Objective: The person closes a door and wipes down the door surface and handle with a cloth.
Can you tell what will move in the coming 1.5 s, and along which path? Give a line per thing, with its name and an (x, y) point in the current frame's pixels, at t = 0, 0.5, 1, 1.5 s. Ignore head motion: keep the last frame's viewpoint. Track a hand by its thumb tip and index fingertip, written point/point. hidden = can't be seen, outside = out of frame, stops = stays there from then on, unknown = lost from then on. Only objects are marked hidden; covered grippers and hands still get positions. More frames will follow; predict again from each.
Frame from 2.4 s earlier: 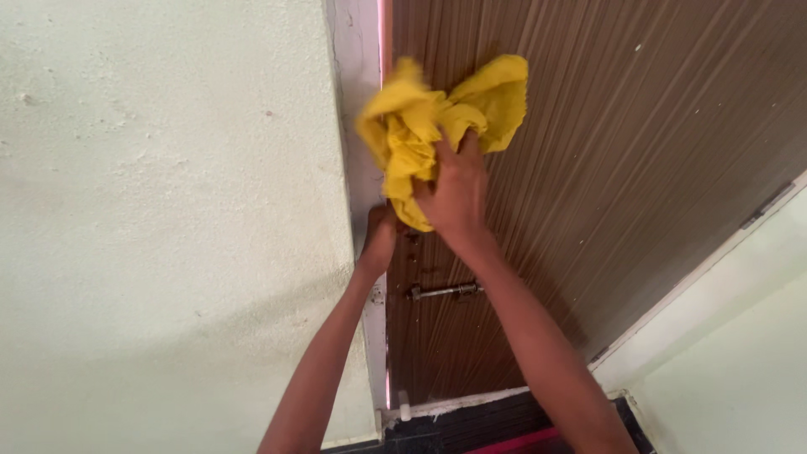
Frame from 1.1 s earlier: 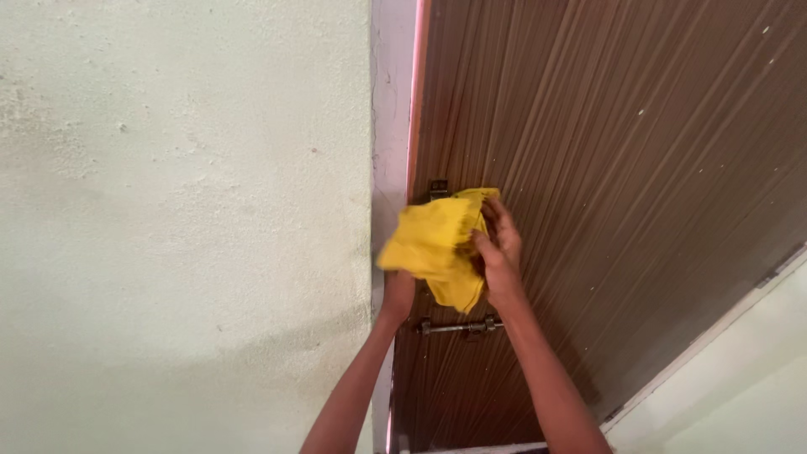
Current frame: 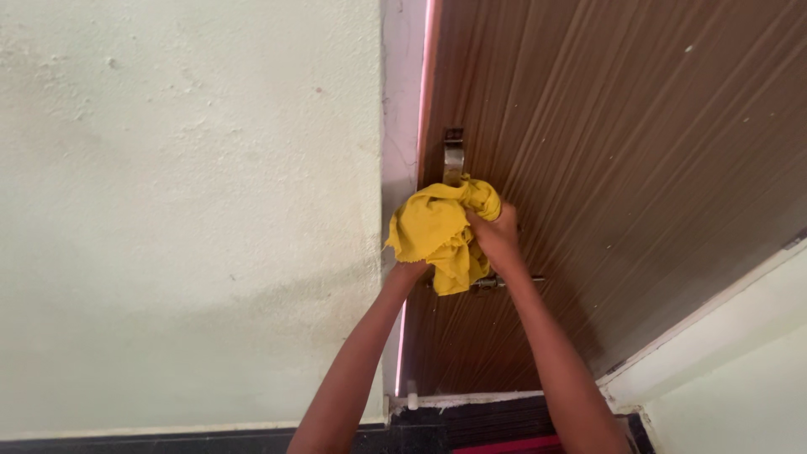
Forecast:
yellow cloth: (441, 230) (447, 237) (456, 269) (478, 347)
left hand: (441, 217)/(442, 201) (449, 221)/(450, 204) (459, 221)/(460, 204) (457, 216)/(458, 205)
right hand: (464, 210)/(459, 200) (464, 218)/(463, 202) (475, 262)/(475, 246) (506, 337)/(493, 328)

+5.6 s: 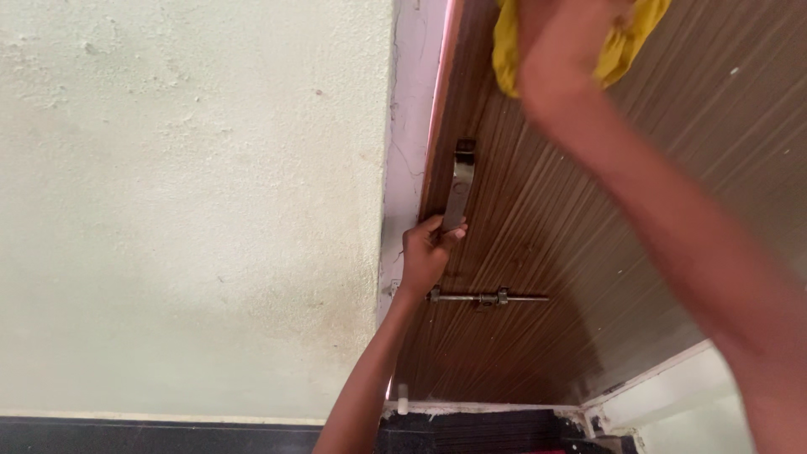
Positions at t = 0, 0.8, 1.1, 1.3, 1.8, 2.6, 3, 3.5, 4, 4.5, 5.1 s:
yellow cloth: hidden (519, 121) (527, 162) (536, 201) (554, 251) (614, 282) (598, 246) (595, 235) (593, 241) (722, 109) outside
brown wooden door: (580, 202) (590, 217) (593, 221) (597, 223) (604, 217) (581, 221) (570, 217) (582, 197) (570, 191) (572, 184) (593, 129)
left hand: (462, 231)/(461, 218) (463, 233)/(461, 220) (463, 232)/(461, 219) (464, 231)/(462, 218) (479, 200)/(474, 219) (476, 202)/(470, 214) (472, 201)/(463, 211) (471, 201)/(461, 214) (473, 199)/(467, 214) (467, 161)/(468, 200) (467, 159)/(460, 200)

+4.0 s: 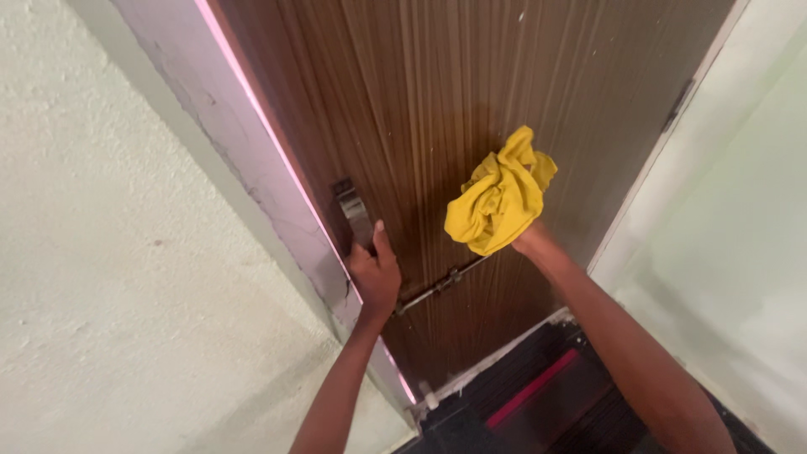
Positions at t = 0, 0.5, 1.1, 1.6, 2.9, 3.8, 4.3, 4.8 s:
yellow cloth: (499, 195) (532, 60) outside outside outside outside outside outside
brown wooden door: (460, 158) (462, 147) (463, 81) (458, 65) hidden hidden hidden hidden
left hand: (381, 226)/(384, 240) (356, 199)/(378, 230) (355, 197)/(370, 234) (310, 247)/(329, 279) unknown
right hand: (502, 182)/(494, 171) (510, 75)/(513, 45) outside outside outside outside outside outside

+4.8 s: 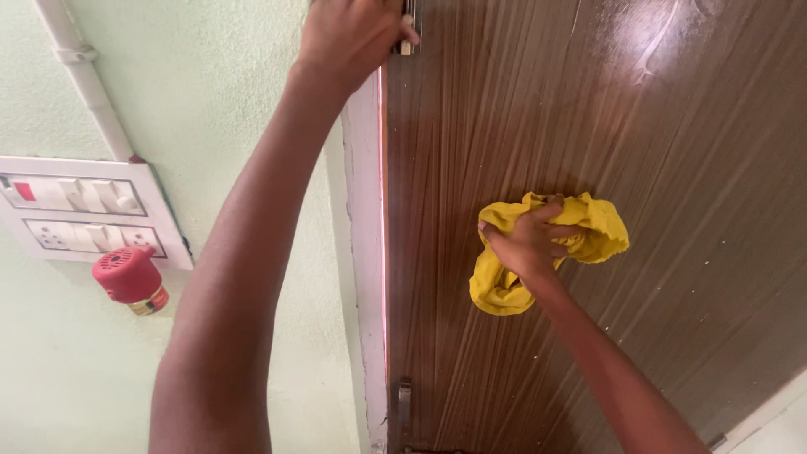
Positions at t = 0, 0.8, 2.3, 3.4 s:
yellow cloth: (536, 242) (536, 244) (521, 234) (559, 123)
left hand: (418, 37)/(381, 7) outside (414, 10)/outside (421, 95)/outside
right hand: (479, 223)/(549, 204) (477, 228)/(555, 203) (465, 235)/(533, 192) (543, 153)/(577, 82)

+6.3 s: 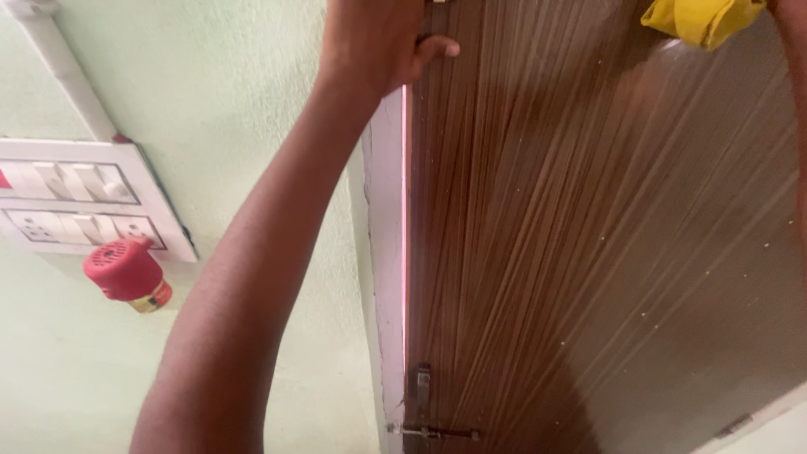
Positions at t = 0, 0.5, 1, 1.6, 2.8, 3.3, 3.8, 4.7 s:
yellow cloth: hidden hidden (461, 53) (486, 69) outside outside outside outside
left hand: (455, 50)/(378, 26) (455, 44)/outside (412, 37)/outside (405, 50)/outside (452, 48)/outside (450, 45)/outside (456, 45)/outside (452, 52)/outside

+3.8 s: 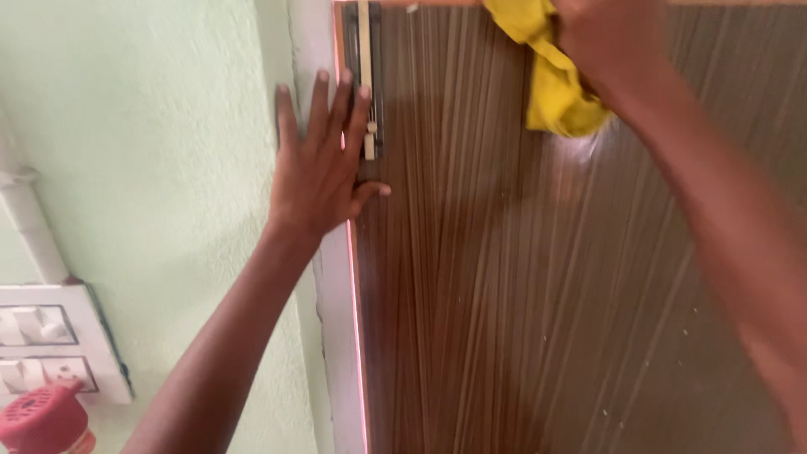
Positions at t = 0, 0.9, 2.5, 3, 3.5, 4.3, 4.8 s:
yellow cloth: (552, 69) (723, 50) (386, 65) (371, 91) (356, 120) (339, 120) (360, 190)
left hand: (390, 185)/(362, 87) (387, 191)/(386, 109) (386, 198)/(342, 143) (464, 263)/(446, 199) (467, 275)/(459, 210) (461, 274)/(444, 240) (447, 269)/(447, 225)
right hand: outside/(581, 7) outside outside unknown

